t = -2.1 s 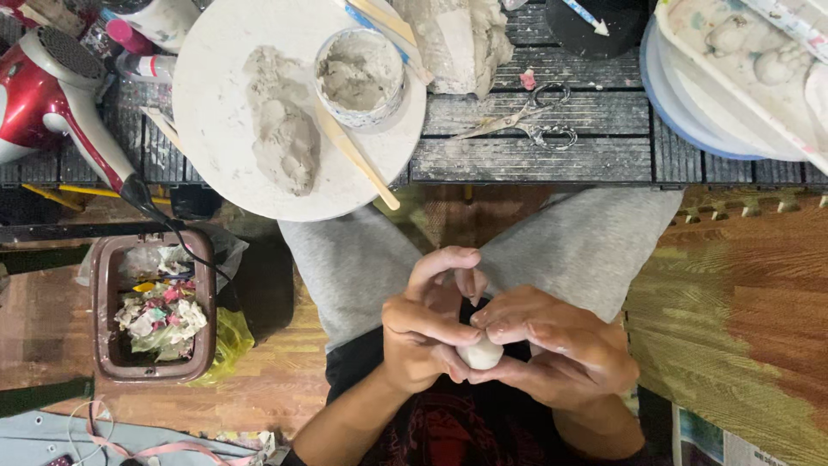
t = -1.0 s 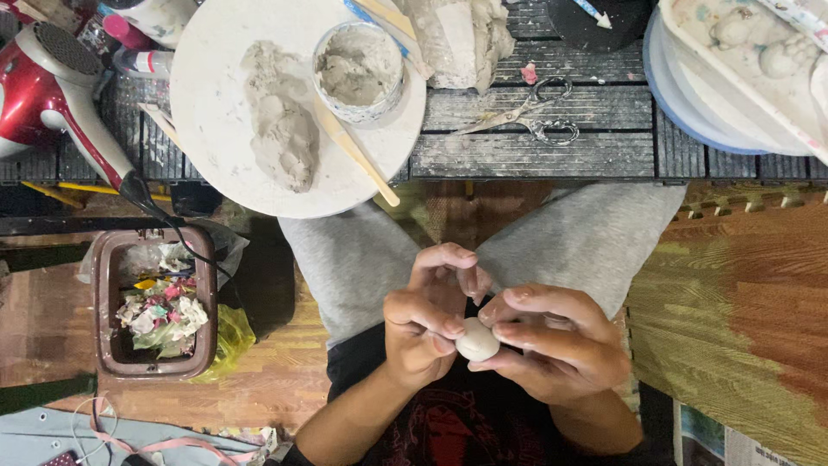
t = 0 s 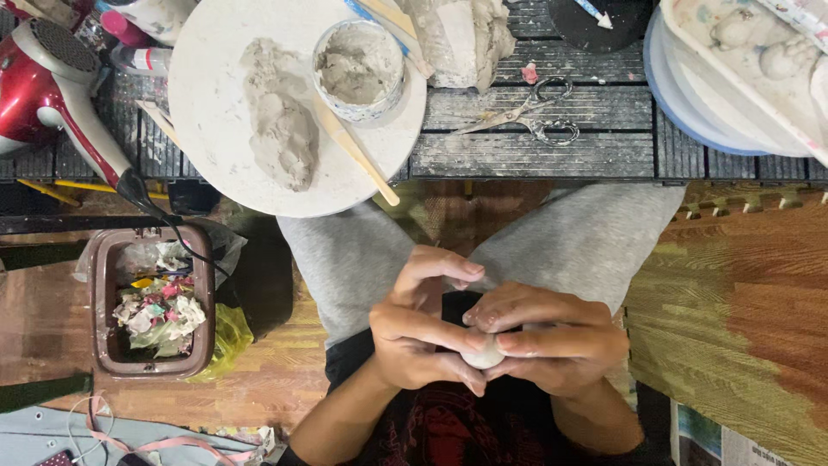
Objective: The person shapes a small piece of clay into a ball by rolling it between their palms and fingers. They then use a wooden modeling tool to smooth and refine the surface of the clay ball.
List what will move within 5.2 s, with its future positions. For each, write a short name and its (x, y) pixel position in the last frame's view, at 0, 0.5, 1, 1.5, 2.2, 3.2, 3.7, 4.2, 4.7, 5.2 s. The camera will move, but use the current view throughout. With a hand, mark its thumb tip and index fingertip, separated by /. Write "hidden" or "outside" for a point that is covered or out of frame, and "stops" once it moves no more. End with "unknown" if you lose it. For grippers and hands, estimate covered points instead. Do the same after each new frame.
small gray clay ball: (483, 351) (478, 343) (479, 319) (493, 326) (482, 309) (486, 321) (479, 320) (472, 363) (488, 334) (501, 332)
left hand: (473, 399)/(476, 348) (466, 395)/(471, 341) (453, 301)/(463, 301) (493, 359)/(487, 310) (462, 298)/(457, 306) (469, 342)/(477, 312) (470, 337)/(469, 313) (446, 390)/(458, 355) (437, 322)/(453, 305) (476, 330)/(481, 316)
right hand: (496, 370)/(501, 342) (490, 373)/(499, 341) (479, 345)/(494, 313) (523, 329)/(508, 290) (502, 326)/(487, 290) (518, 316)/(474, 303) (496, 330)/(473, 301) (463, 388)/(472, 334) (491, 359)/(492, 315) (494, 350)/(509, 319)

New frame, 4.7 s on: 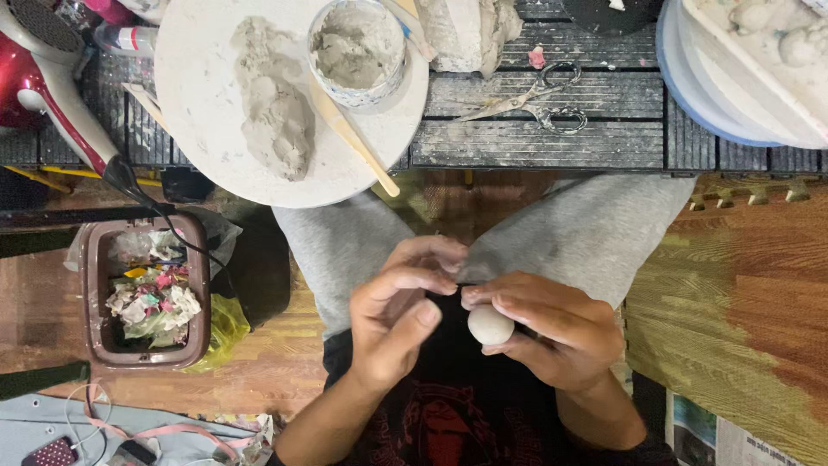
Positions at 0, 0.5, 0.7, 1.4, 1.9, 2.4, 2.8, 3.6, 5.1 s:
small gray clay ball: (490, 324) (503, 322) (508, 321) (437, 278) (396, 266) (374, 249) (394, 280) (404, 322) (393, 329)
wooden modeling knife: (353, 138) (353, 138) (353, 138) (353, 138) (353, 138) (420, 112) (520, 276) (507, 303) (498, 310)
left hand: (439, 311)/(455, 294) (478, 320)/(483, 306) (479, 316)/(485, 303) (427, 283)/(434, 258) (405, 300)/(392, 265) (338, 248)/(390, 224) (392, 304)/(387, 250) (400, 354)/(396, 303) (388, 359)/(384, 308)
right hand: (493, 350)/(495, 305) (495, 340)/(512, 309) (501, 339)/(517, 303) (450, 308)/(455, 237) (402, 177)/(421, 131) (514, 146)/(507, 133) (620, 256)/(598, 271) (595, 275)/(566, 294) (589, 290)/(564, 291)

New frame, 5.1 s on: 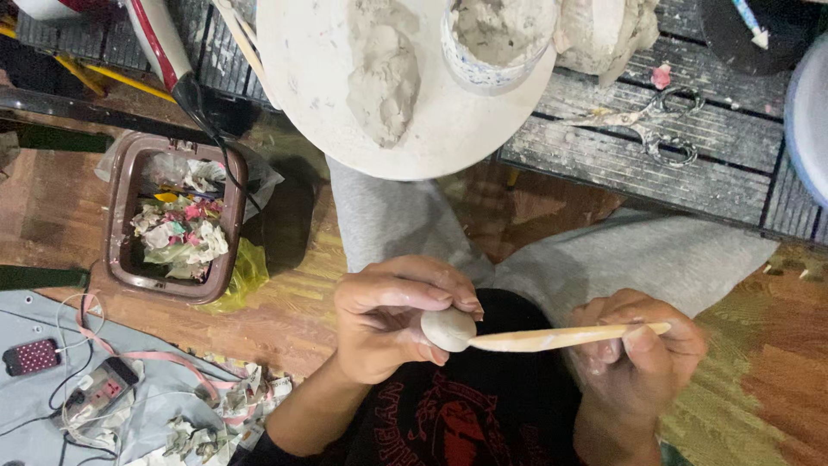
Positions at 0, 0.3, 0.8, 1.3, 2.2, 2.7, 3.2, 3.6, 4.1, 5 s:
small gray clay ball: (448, 329) (448, 327) (454, 333) (455, 341) (460, 340) (466, 340) (456, 300) (456, 318) (474, 305) (514, 380)
wooden modeling knife: (569, 337) (559, 336) (574, 339) (561, 349) (580, 336) (566, 336) (586, 247) (494, 110) (459, 94) (459, 94)
left hand: (436, 358)/(443, 305) (430, 352)/(441, 299) (444, 362)/(452, 309) (442, 374)/(447, 320) (456, 376)/(456, 316) (461, 369)/(458, 314) (456, 329)/(454, 302) (468, 344)/(441, 318) (473, 341)/(449, 277) (507, 430)/(509, 372)
right hand: (645, 331)/(616, 325) (636, 329)/(607, 323) (644, 331)/(608, 333) (639, 343)/(606, 345) (642, 328)/(609, 339) (645, 318)/(615, 340) (651, 250)/(623, 276) (525, 141)/(518, 155) (528, 210)/(529, 196) (540, 422)/(533, 390)

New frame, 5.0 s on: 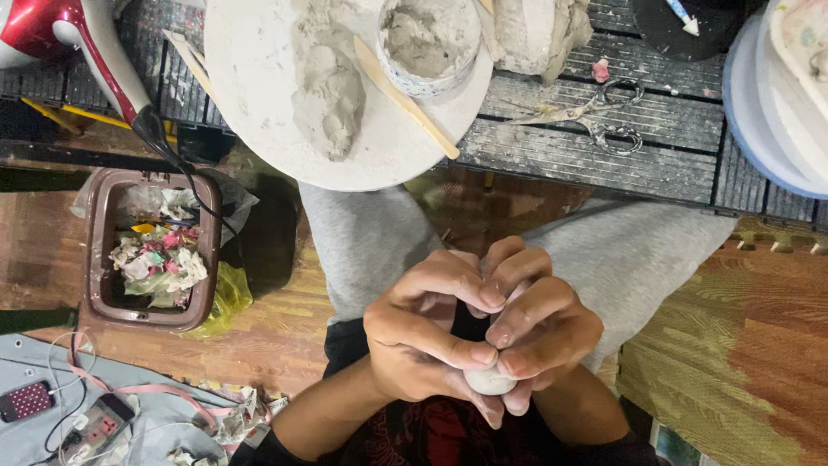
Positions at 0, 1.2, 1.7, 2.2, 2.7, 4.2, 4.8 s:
small gray clay ball: (490, 374) (502, 387) (500, 372) (501, 364) (491, 351) (477, 359) (489, 360)
left hand: (488, 425)/(483, 367) (476, 426)/(478, 382) (462, 408)/(468, 379) (460, 388)/(480, 354) (463, 387)/(481, 346) (442, 401)/(456, 359) (475, 399)/(455, 367)
right hand: (520, 414)/(509, 382) (570, 419)/(572, 382) (514, 419)/(519, 380) (515, 410)/(520, 374) (508, 396)/(513, 363) (482, 401)/(492, 362) (498, 384)/(509, 361)

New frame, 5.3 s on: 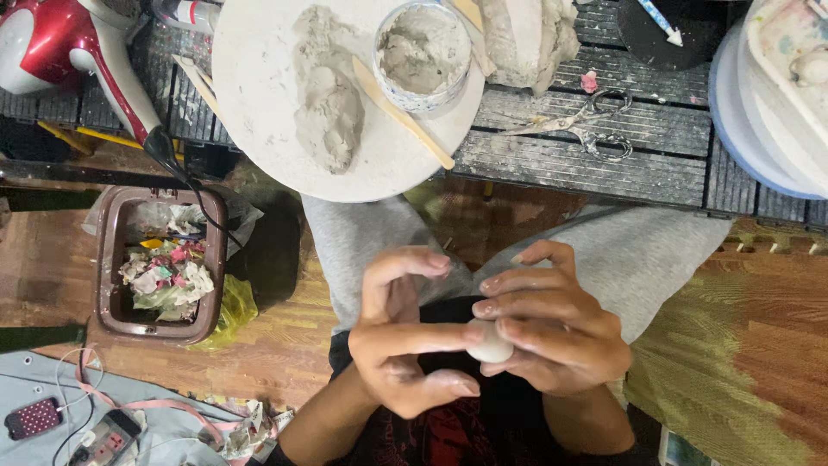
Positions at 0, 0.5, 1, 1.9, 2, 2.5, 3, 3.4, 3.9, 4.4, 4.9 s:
small gray clay ball: (489, 340) (482, 361) (475, 343) (464, 347) (473, 343) (476, 339) (461, 334) (474, 335) (470, 320) (466, 323) (408, 265)
left hand: (471, 398)/(471, 345) (463, 406)/(467, 368) (445, 356)/(460, 334) (445, 363)/(456, 334) (449, 371)/(470, 331) (454, 354)/(466, 341) (420, 358)/(434, 338) (452, 354)/(458, 323) (439, 333)/(450, 307) (448, 343)/(449, 314) (396, 295)/(389, 257)
right hand: (487, 371)/(500, 330) (476, 390)/(491, 351) (474, 388)/(484, 334) (449, 378)/(462, 328) (471, 384)/(474, 326) (458, 372)/(472, 321) (451, 380)/(465, 327) (475, 385)/(483, 334) (551, 338)/(522, 305) (472, 361)/(484, 335) (448, 186)/(482, 136)

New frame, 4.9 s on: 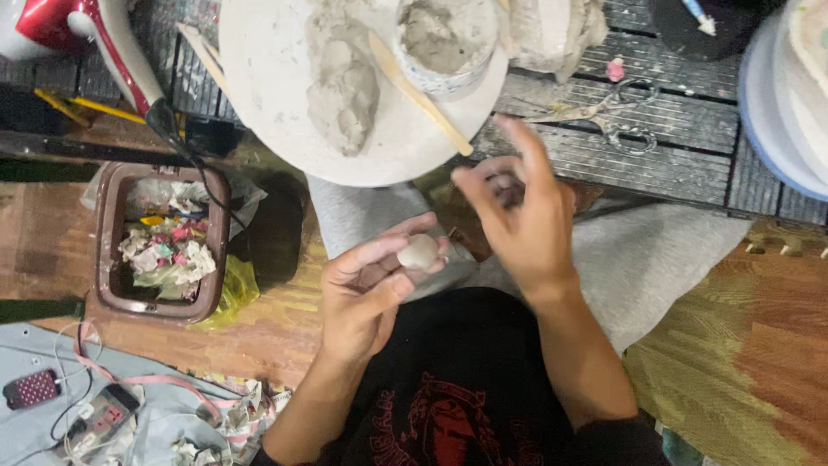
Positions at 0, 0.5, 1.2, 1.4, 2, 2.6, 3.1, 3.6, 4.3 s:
small gray clay ball: (418, 252) (436, 285) (453, 285) (457, 291) (459, 305) (451, 301) (461, 309) stops
wooden modeling knife: (418, 96) (472, 125) (607, 299) (590, 300) (590, 304) (608, 305) (589, 309) (605, 308) (598, 330)
left hand: (404, 283)/(399, 244) (447, 316)/(425, 254) (455, 317)/(442, 257) (458, 324)/(449, 266) (458, 337)/(452, 278) (440, 333)/(445, 269) (438, 299)/(453, 278) (438, 302)/(455, 283) (435, 295)/(466, 283)
right hand: (462, 173)/(500, 121) (512, 162)/(514, 138) (682, 298)/(649, 292) (664, 300)/(626, 284) (665, 297)/(624, 294) (693, 301)/(644, 303) (659, 309)/(627, 300) (687, 317)/(644, 314) (675, 341)/(621, 339)

